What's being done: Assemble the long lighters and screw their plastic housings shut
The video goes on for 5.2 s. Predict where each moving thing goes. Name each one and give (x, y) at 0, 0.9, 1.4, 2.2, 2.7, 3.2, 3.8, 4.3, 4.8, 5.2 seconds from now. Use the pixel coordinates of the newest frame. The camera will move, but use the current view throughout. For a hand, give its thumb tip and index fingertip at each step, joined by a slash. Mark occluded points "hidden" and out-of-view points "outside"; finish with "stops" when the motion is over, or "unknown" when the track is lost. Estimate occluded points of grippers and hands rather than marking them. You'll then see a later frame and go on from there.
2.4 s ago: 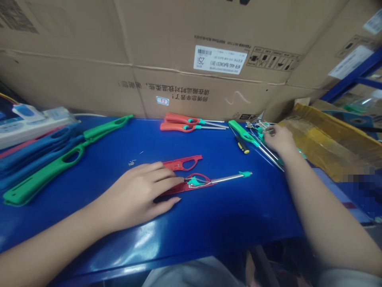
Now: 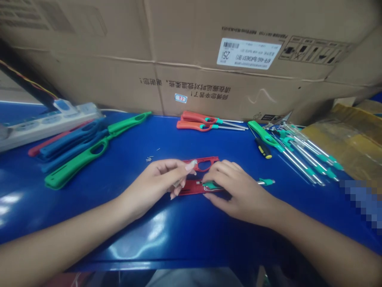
small clear gas tank: (184, 171) (187, 177) (187, 180) (188, 182) stops
left hand: (198, 166)/(185, 182) (200, 181)/(199, 176) (200, 182)/(202, 182) (201, 185)/(202, 185) (202, 187)/(201, 185) (201, 188)/(202, 184) (203, 188)/(205, 185) (203, 187)/(202, 183) (202, 186)/(203, 185) (203, 186)/(205, 187)
right hand: (208, 193)/(204, 187) (206, 187)/(209, 188) (207, 184)/(206, 186) (209, 180)/(205, 184) stops

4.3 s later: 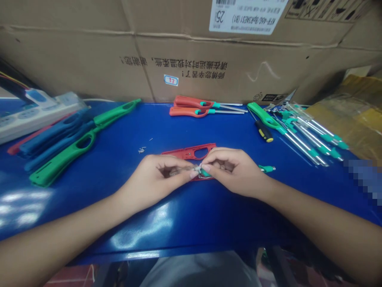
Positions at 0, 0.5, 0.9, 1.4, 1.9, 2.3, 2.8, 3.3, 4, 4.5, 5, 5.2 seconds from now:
left hand: (198, 176)/(199, 172) (198, 175)/(200, 174) (199, 175)/(201, 175) (199, 175)/(201, 170) (197, 173)/(198, 167) (198, 172)/(202, 170) (199, 170)/(203, 167) (198, 171)/(202, 166) (200, 171)/(203, 171) (190, 180)/(188, 177) (187, 178)/(189, 176) (186, 178)/(188, 177)
right hand: (203, 167)/(202, 171) (204, 166)/(203, 173) (204, 168)/(203, 174) (205, 165)/(205, 174) (205, 165)/(205, 171) (205, 165)/(204, 173) (205, 163)/(202, 170) (205, 160)/(203, 169) (204, 165)/(204, 172) (210, 160)/(207, 167) (205, 179)/(192, 171) (204, 179)/(193, 169)

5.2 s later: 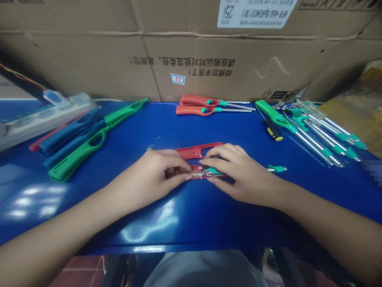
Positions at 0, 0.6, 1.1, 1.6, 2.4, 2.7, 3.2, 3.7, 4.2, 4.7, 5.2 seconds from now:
left hand: (193, 175)/(195, 175) (194, 176)/(202, 175) (193, 176)/(199, 175) (193, 175)/(198, 176) (193, 175)/(197, 174) (191, 175)/(196, 174) (192, 178)/(196, 171) (196, 179)/(211, 176) stops
right hand: (211, 177)/(200, 167) (211, 178)/(201, 171) (213, 182)/(203, 169) (212, 178)/(203, 172) (212, 176)/(201, 173) (213, 181)/(202, 175) (218, 174)/(216, 171) (216, 176)/(219, 178) (223, 175)/(224, 178) (226, 172)/(222, 174) (225, 172)/(225, 174)

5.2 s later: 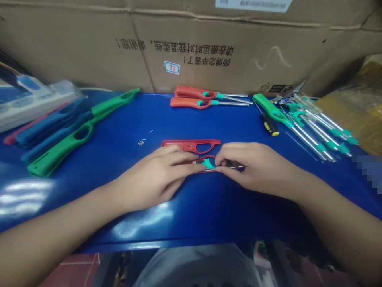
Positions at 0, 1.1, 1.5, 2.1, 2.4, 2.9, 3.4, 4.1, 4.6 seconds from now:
red lighter body with metal nozzle: (205, 165) (206, 165) (206, 165) (203, 165) (201, 165) (197, 167) (195, 168) (202, 165) (204, 165)
red housing cover half: (190, 146) (190, 146) (190, 146) (190, 146) (190, 146) (190, 146) (190, 146) (194, 146) (200, 137)
left hand: (187, 173)/(206, 170) (187, 175)/(207, 170) (187, 175)/(208, 169) (184, 170)/(196, 166) (182, 171)/(189, 166) (185, 172)/(188, 172) (187, 171)/(192, 169) (188, 170)/(190, 168) (181, 155)/(193, 141)
right hand: (221, 167)/(220, 169) (229, 160)/(227, 164) (225, 165)/(225, 167) (225, 150)/(210, 149) (217, 167)/(200, 158) (212, 181)/(193, 167) (212, 184)/(194, 169) (224, 150)/(215, 151) (220, 140)/(226, 142)

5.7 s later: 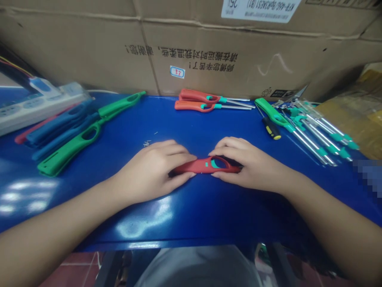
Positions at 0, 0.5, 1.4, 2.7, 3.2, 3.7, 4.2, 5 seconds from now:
red lighter body with metal nozzle: (205, 170) (205, 170) (206, 163) (205, 166) (205, 170) (203, 161) (196, 151) (200, 157)
red housing cover half: (202, 165) (202, 165) (203, 160) (202, 163) (202, 167) (199, 158) (193, 149) (196, 155)
teal nozzle collar: (276, 165) (276, 165) (276, 165) (280, 158) (287, 164) (269, 153) (257, 145) (228, 153)
left hand: (192, 172)/(196, 164) (193, 173)/(197, 164) (196, 171)/(201, 163) (202, 173)/(209, 161) (202, 177)/(211, 169) (196, 169)/(198, 162) (187, 158)/(192, 152) (194, 166)/(196, 162)
right hand: (216, 173)/(210, 161) (216, 173)/(210, 163) (220, 167)/(217, 163) (213, 171)/(205, 162) (212, 175)/(208, 171) (225, 162)/(224, 163) (243, 151)/(239, 138) (228, 159)/(221, 150)

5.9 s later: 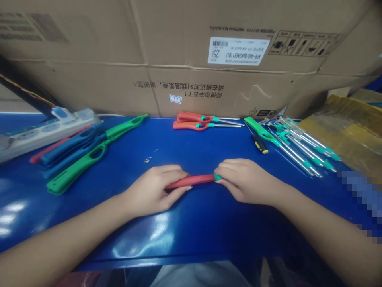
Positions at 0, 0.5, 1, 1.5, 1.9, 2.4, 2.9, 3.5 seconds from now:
red lighter body with metal nozzle: (195, 181) (198, 175) (203, 185) (203, 193) (207, 191) (217, 190) stops
red housing cover half: (191, 179) (195, 174) (199, 183) (200, 192) (204, 190) (214, 190) stops
teal nozzle collar: (218, 177) (221, 170) (225, 177) (231, 178) (235, 179) (241, 181) stops
black and yellow screwdriver: hidden hidden (265, 125) (181, 154) (187, 146) (229, 144) (224, 151) (222, 153)
tiny metal screw: (155, 150) (155, 150) (155, 150) (155, 150) (162, 148) (195, 164) (193, 179) (190, 180)
left hand: (190, 187)/(193, 184) (191, 181)/(199, 167) (189, 192)/(201, 180) (190, 204)/(203, 191) (191, 204)/(202, 190) (199, 207)/(209, 189) (192, 188)/(197, 178) (191, 185)/(193, 181)
right hand: (218, 178)/(219, 182) (224, 166)/(224, 156) (267, 128)/(260, 122) (191, 154)/(183, 151) (198, 142)/(193, 143) (240, 119)/(234, 136) (234, 125)/(229, 141) (231, 126)/(227, 142)

